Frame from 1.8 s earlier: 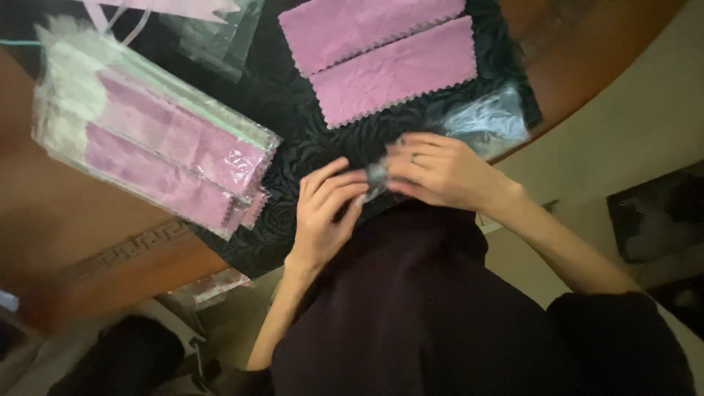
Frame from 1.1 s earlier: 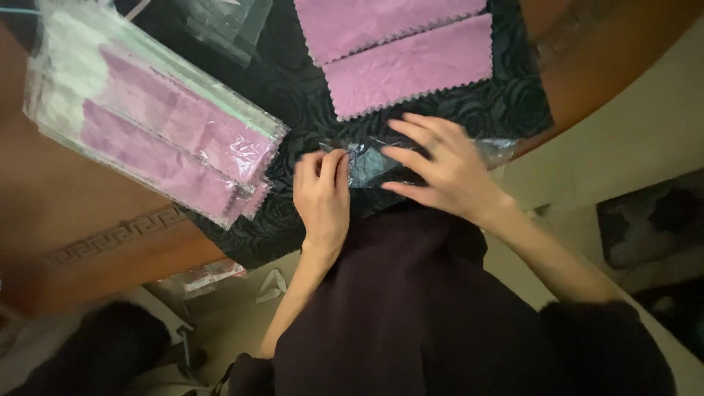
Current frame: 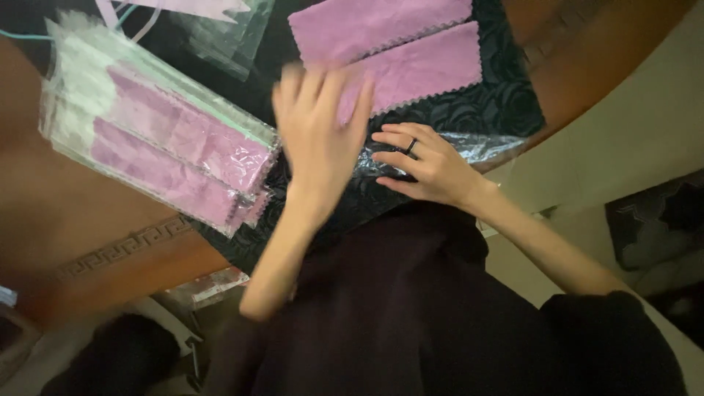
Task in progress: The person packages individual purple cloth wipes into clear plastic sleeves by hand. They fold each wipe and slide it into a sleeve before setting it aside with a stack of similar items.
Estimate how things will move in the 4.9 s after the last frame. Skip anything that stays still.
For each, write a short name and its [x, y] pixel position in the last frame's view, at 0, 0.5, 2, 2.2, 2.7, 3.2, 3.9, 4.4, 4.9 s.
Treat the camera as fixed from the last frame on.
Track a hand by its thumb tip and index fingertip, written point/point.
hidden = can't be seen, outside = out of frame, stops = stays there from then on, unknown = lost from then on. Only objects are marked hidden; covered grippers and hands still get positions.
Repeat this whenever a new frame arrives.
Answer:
clear plastic sleeve: [429, 161] [445, 151] [372, 182] [371, 180] [376, 187] [389, 185] [407, 194] [420, 162] [443, 139]
purple cloth wipe: [380, 22] [385, 25] [329, 194] [331, 186] [333, 185] [337, 184] [348, 200] [333, 192] [334, 185]
left hand: [373, 77]/[355, 78] [393, 9]/outside [338, 181]/[339, 168] [336, 164]/[336, 156] [350, 170]/[342, 168] [354, 171]/[349, 148] [376, 193]/[367, 175] [358, 174]/[340, 169] [368, 191]/[356, 187]
right hand: [375, 178]/[374, 157] [386, 170]/[376, 170] [362, 166]/[371, 159] [365, 165]/[376, 163] [362, 175]/[370, 180] [387, 170]/[382, 185] [403, 176]/[385, 162] [476, 167]/[440, 108] [385, 181]/[381, 155]

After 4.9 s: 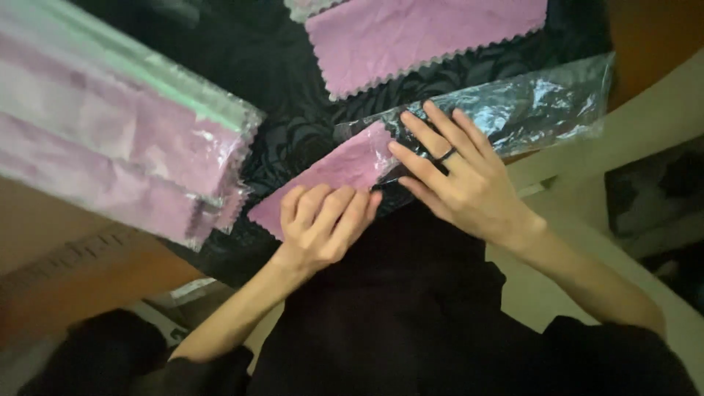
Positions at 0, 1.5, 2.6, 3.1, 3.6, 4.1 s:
clear plastic sleeve: [484, 119] [519, 86] [527, 105] [502, 80] [495, 75] [517, 87]
purple cloth wipe: [328, 179] [359, 162] [409, 198] [398, 187] [386, 181] [390, 191]
left hand: [378, 191]/[362, 186] [369, 162]/[352, 127] [426, 179]/[407, 183] [391, 162]/[400, 159] [374, 154]/[378, 138] [406, 171]/[385, 152]
right hand: [399, 177]/[395, 143] [419, 187]/[407, 153] [441, 193]/[458, 141] [454, 171]/[469, 121] [418, 173]/[451, 116] [414, 181]/[443, 117]

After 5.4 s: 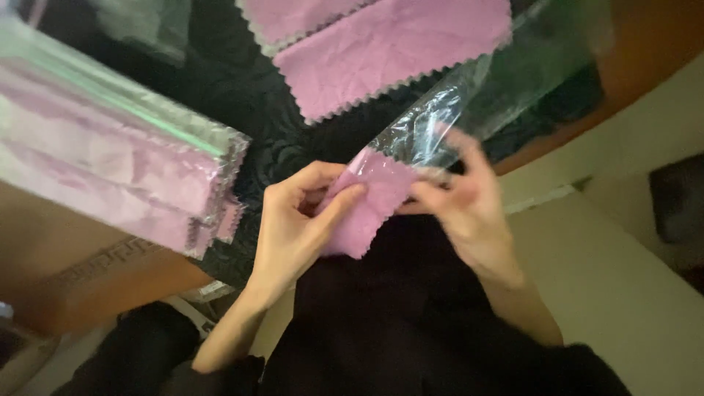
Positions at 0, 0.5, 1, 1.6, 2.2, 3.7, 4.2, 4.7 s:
clear plastic sleeve: [468, 99] [458, 231] [484, 268] [460, 284] [429, 262] [325, 351] [88, 294] [62, 201]
purple cloth wipe: [361, 207] [393, 231] [395, 238] [397, 231] [339, 200] [334, 300] [167, 274] [110, 203]
left hand: [363, 193]/[366, 181] [433, 255]/[416, 205] [372, 253]/[326, 252] [396, 242]/[401, 164] [347, 218]/[317, 244] outside outside outside
right hand: [422, 193]/[440, 127] [440, 261]/[440, 246] [446, 266]/[469, 263] [417, 266]/[407, 250] [400, 280]/[426, 257] [352, 303]/[324, 280] [280, 280]/[265, 259] [183, 260]/[162, 235]

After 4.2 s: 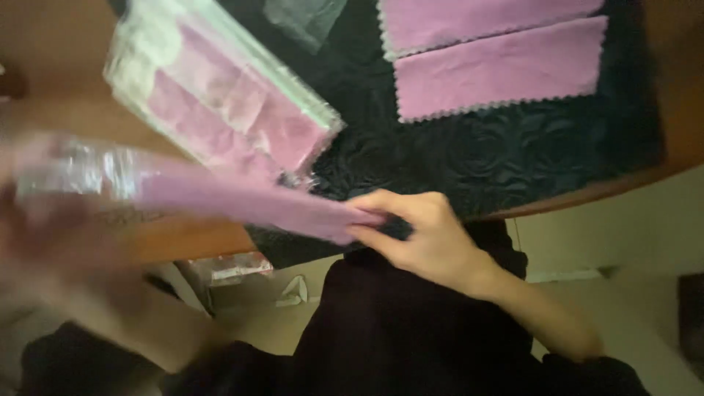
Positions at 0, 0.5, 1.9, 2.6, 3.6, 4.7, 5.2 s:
clear plastic sleeve: [198, 192] [191, 123] [205, 134] stops
purple cloth wipe: [253, 204] [216, 139] stops
clear plastic sleeve: hidden hidden hidden [432, 252] [517, 130] [522, 153] [523, 155]
left hand: [97, 193]/[111, 170] [111, 49]/[101, 39] outside [372, 233]/[368, 235] [428, 150]/[411, 156] [438, 167]/[437, 159] [443, 159]/[444, 151]
right hand: [350, 234]/[345, 210] [264, 200]/[257, 171] [433, 26]/outside [493, 291]/[508, 273] [472, 189]/[474, 169] [437, 180]/[447, 156] [437, 189]/[450, 164]

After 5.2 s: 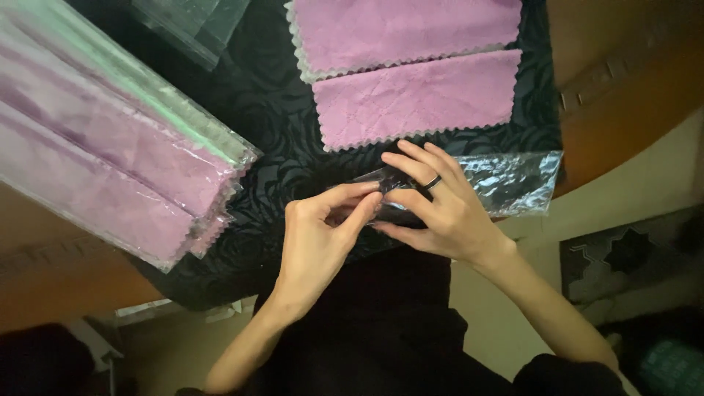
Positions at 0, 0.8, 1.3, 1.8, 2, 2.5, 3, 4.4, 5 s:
clear plastic sleeve: [456, 189] [477, 190] [489, 180] [480, 185] [480, 184] [481, 183] [473, 186] [416, 255] [410, 267]
purple cloth wipe: [416, 99] [416, 99] [434, 126] [318, 231] [339, 264] [334, 235] [359, 201] [356, 203] [308, 242]
left hand: [380, 197]/[380, 187] [443, 81]/[425, 70] [419, 139]/[418, 135] [307, 231]/[305, 229] [325, 263]/[323, 255] [327, 232]/[332, 224] [341, 193]/[352, 185] [384, 276]/[364, 245] [334, 255]/[329, 245]
right hand: [374, 220]/[386, 197] [402, 226]/[413, 203] [411, 222]/[421, 199] [411, 223]/[419, 202] [411, 225]/[418, 200] [410, 226]/[417, 199] [403, 240]/[408, 204] [401, 266]/[402, 222] [389, 290]/[385, 224]

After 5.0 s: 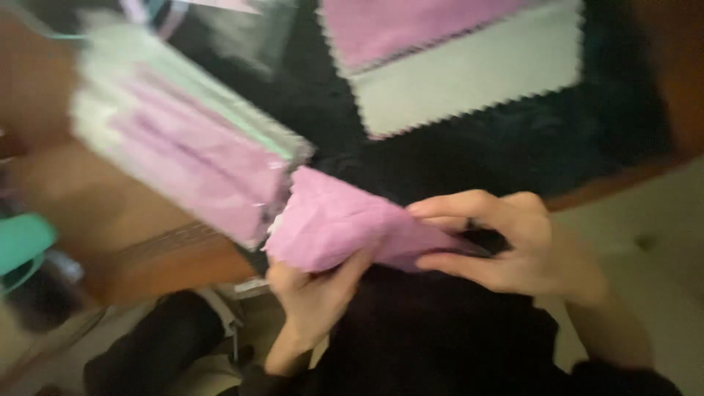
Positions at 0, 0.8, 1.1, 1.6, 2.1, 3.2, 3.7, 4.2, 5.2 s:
clear plastic sleeve: [440, 247] [415, 283] [412, 273] [389, 279] [372, 320] [122, 148] [190, 147] stops
purple cloth wipe: [352, 225] [359, 297] [355, 277] [386, 271] [395, 300] [164, 152] [221, 159] stops
left hand: [372, 236]/[365, 227] [348, 302]/[372, 282] [330, 270]/[352, 267] [371, 289]/[358, 266] [293, 378]/[329, 355] [185, 193]/[136, 160] [246, 95]/[215, 60] outside [164, 58]/[133, 59]
right hand: [426, 272]/[416, 206] [409, 294]/[386, 223] [414, 282]/[402, 261] [405, 285]/[387, 268] [396, 306]/[371, 276] [243, 165]/[224, 138] [381, 60]/[389, 1] [418, 54]/outside [417, 55]/outside

